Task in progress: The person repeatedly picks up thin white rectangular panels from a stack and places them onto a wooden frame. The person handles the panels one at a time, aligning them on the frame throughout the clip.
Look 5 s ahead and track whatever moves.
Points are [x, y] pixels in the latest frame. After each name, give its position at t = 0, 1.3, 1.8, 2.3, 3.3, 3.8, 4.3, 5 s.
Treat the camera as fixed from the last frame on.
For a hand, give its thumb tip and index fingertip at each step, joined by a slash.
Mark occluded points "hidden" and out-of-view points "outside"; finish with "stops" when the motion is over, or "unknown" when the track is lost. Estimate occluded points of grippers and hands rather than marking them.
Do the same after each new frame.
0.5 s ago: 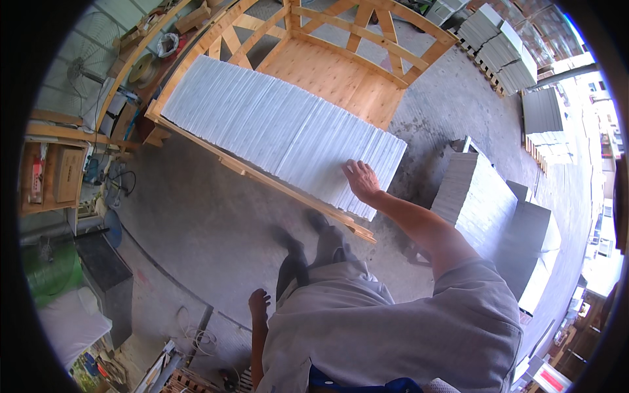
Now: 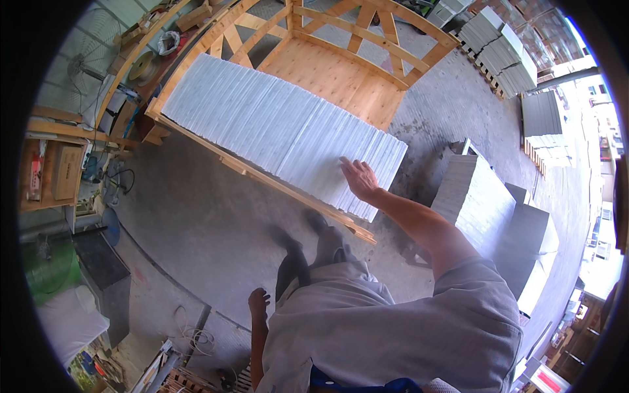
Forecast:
right hand: [351, 174]/[345, 166] [339, 166]/[336, 162] [335, 163]/[329, 154] [333, 161]/[326, 152] [327, 156]/[316, 146] [318, 151]/[316, 148] [316, 149]/[307, 141] [310, 147]/[305, 140]

